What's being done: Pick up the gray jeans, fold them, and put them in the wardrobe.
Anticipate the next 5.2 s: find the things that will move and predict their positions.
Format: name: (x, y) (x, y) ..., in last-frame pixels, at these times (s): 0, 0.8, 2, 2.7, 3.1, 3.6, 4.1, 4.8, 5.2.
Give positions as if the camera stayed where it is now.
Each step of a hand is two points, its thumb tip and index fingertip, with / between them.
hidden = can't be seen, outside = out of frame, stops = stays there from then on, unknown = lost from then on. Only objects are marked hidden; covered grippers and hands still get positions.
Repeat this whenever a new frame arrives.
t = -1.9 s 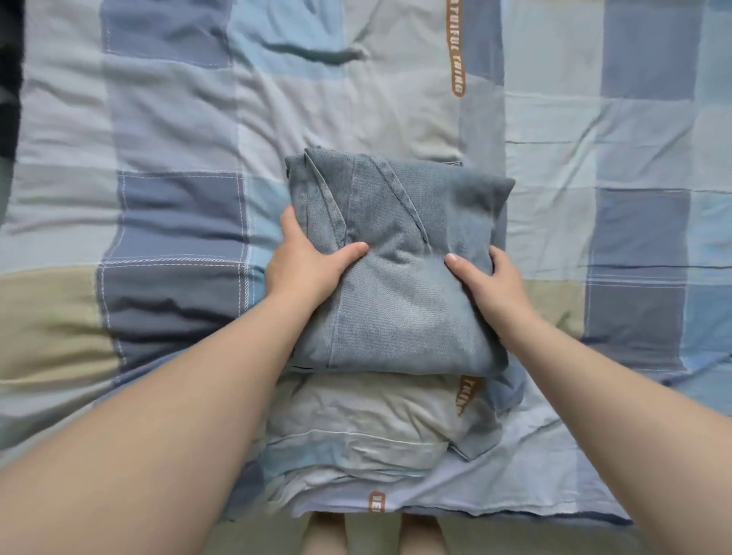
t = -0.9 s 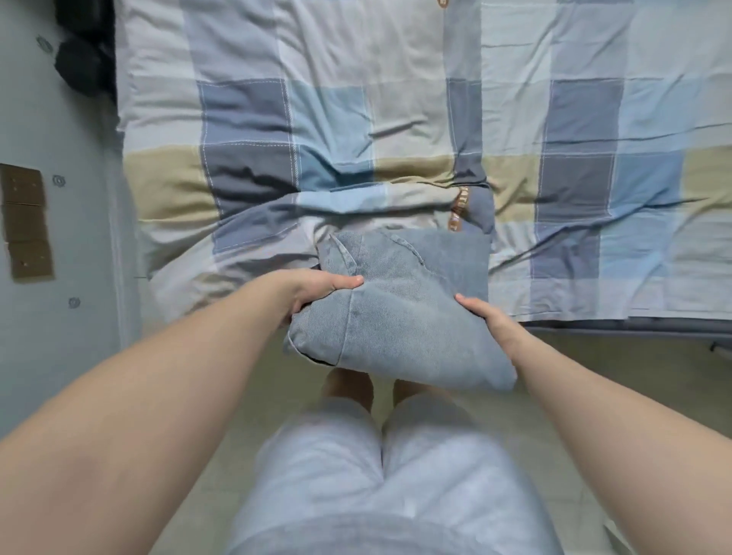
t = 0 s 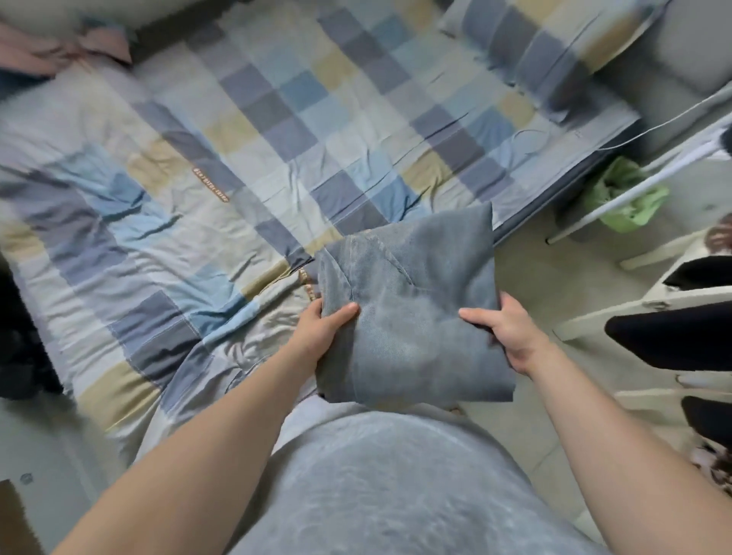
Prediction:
folded gray jeans: (412, 311) outside outside outside outside outside outside outside outside
left hand: (364, 303)/(347, 302) outside outside outside outside outside outside outside outside
right hand: (459, 319)/(461, 300) outside outside outside outside outside outside outside outside

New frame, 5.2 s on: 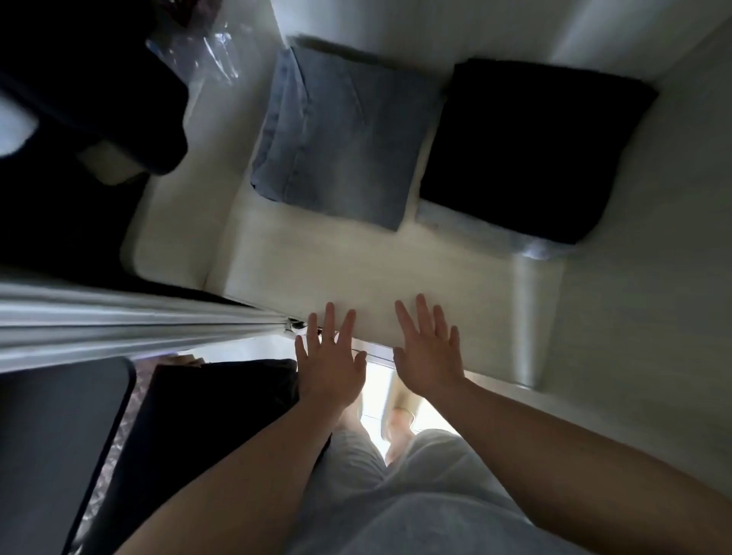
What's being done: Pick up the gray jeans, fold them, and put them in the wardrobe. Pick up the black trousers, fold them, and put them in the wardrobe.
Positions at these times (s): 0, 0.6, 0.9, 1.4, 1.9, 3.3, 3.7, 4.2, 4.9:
black trousers: (194, 429) (194, 429) (194, 429) outside outside hidden hidden hidden hidden
left hand: (362, 349)/(349, 307) (361, 494)/(328, 439) outside outside outside unknown
right hand: (397, 346)/(401, 299) (380, 446)/(375, 387) outside/(292, 529) outside outside unknown

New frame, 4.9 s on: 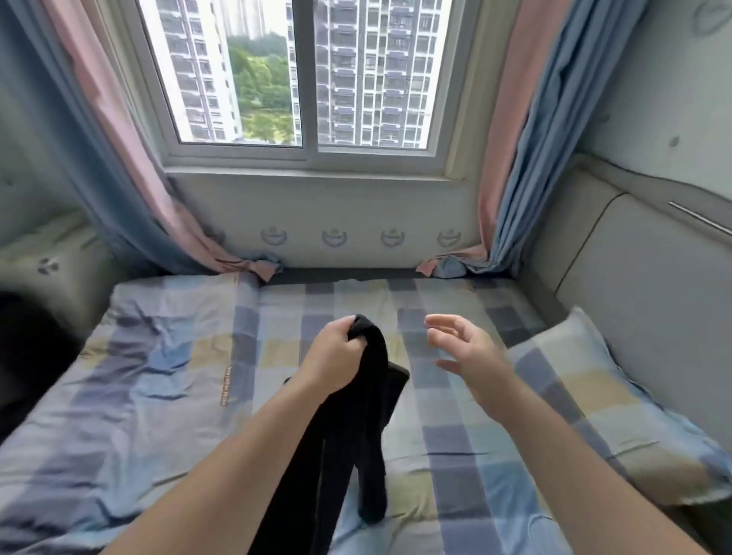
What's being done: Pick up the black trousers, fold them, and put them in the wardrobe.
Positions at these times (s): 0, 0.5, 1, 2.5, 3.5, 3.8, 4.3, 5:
black trousers: (337, 441) (405, 430) (455, 444) (477, 497) (433, 470) (457, 507) (434, 481) (444, 470)
left hand: (358, 337)/(372, 343) (363, 348)/(367, 341) (437, 418)/(417, 402) (486, 456)/(489, 453) (420, 375)/(413, 365) (466, 466)/(445, 438) (412, 404)/(415, 415) (422, 423)/(394, 398)
right hand: (427, 333)/(423, 323) (425, 465)/(426, 448) (470, 392)/(465, 403) (466, 351)/(459, 346) (444, 454)/(438, 452) (457, 402)/(451, 408) (463, 427)/(455, 395) (456, 406)/(451, 423)

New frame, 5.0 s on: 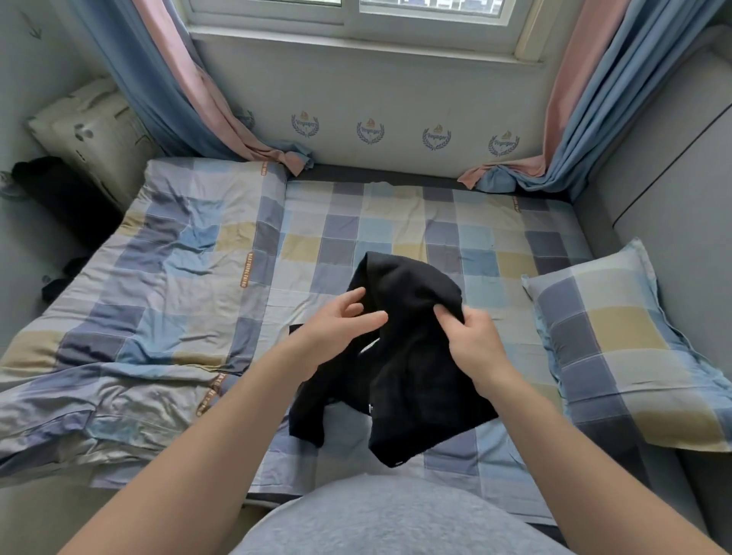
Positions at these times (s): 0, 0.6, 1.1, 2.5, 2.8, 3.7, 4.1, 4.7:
black trousers: (406, 360) (390, 361) (367, 393) (399, 374) (390, 365) (402, 372) (371, 373) (361, 395)
left hand: (389, 312)/(371, 287) (372, 335)/(376, 338) (406, 337)/(405, 338) (391, 297)/(402, 300) (352, 283)/(366, 271) (336, 283)/(356, 262) (257, 310)/(269, 294) (228, 392)/(246, 384)
right hand: (435, 304)/(425, 319) (457, 279)/(436, 281) (409, 335)/(406, 294) (454, 300)/(442, 294) (460, 301)/(454, 302) (448, 321)/(447, 319) (508, 364)/(496, 357) (515, 362)/(505, 346)

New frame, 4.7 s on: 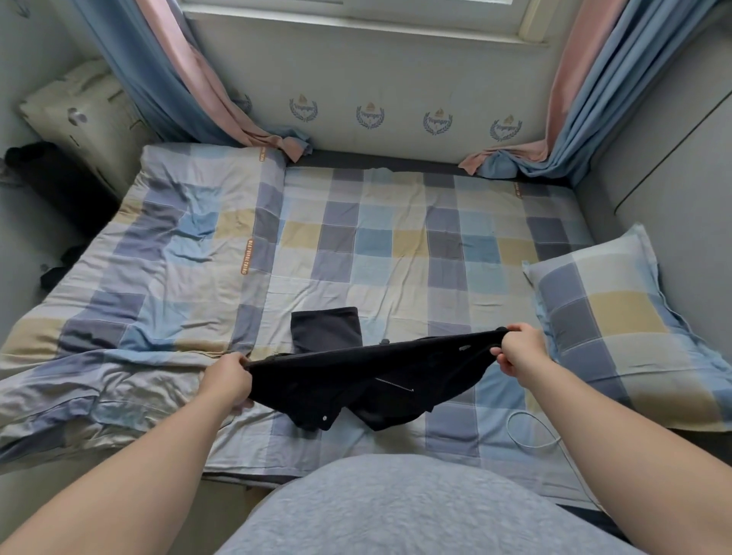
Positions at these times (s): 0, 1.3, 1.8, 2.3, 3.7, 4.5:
black trousers: (366, 378) (353, 178) outside outside hidden hidden
left hand: (234, 375)/(251, 367) (208, 24)/(201, 43) outside outside unknown
right hand: (518, 344)/(509, 328) (549, 31)/(566, 31) outside outside unknown

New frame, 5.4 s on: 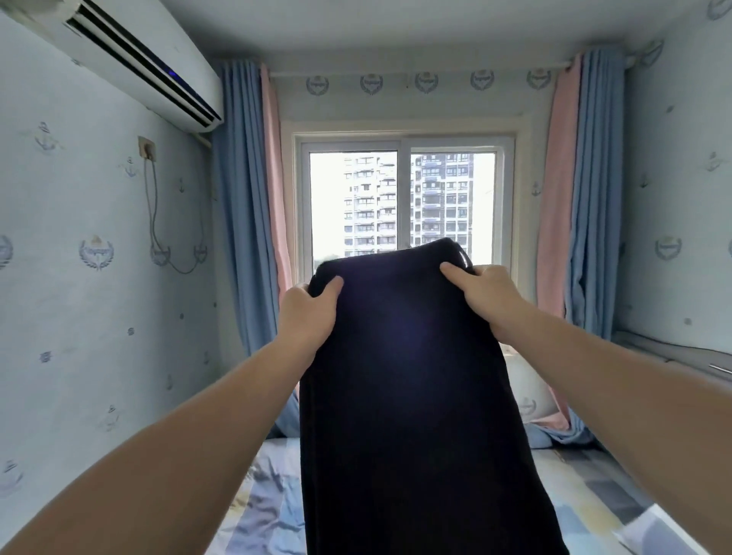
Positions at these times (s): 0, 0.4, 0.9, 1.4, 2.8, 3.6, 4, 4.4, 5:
black trousers: (412, 412) (337, 441) (317, 506) outside outside outside outside outside outside
left hand: (338, 276)/(331, 290) (302, 383)/(298, 397) (291, 458)/(290, 469) outside/(298, 547) outside outside outside outside unknown
right hand: (441, 266)/(442, 282) (369, 374)/(374, 389) (336, 450)/(342, 464) (332, 545)/(345, 531) outside outside outside outside unknown

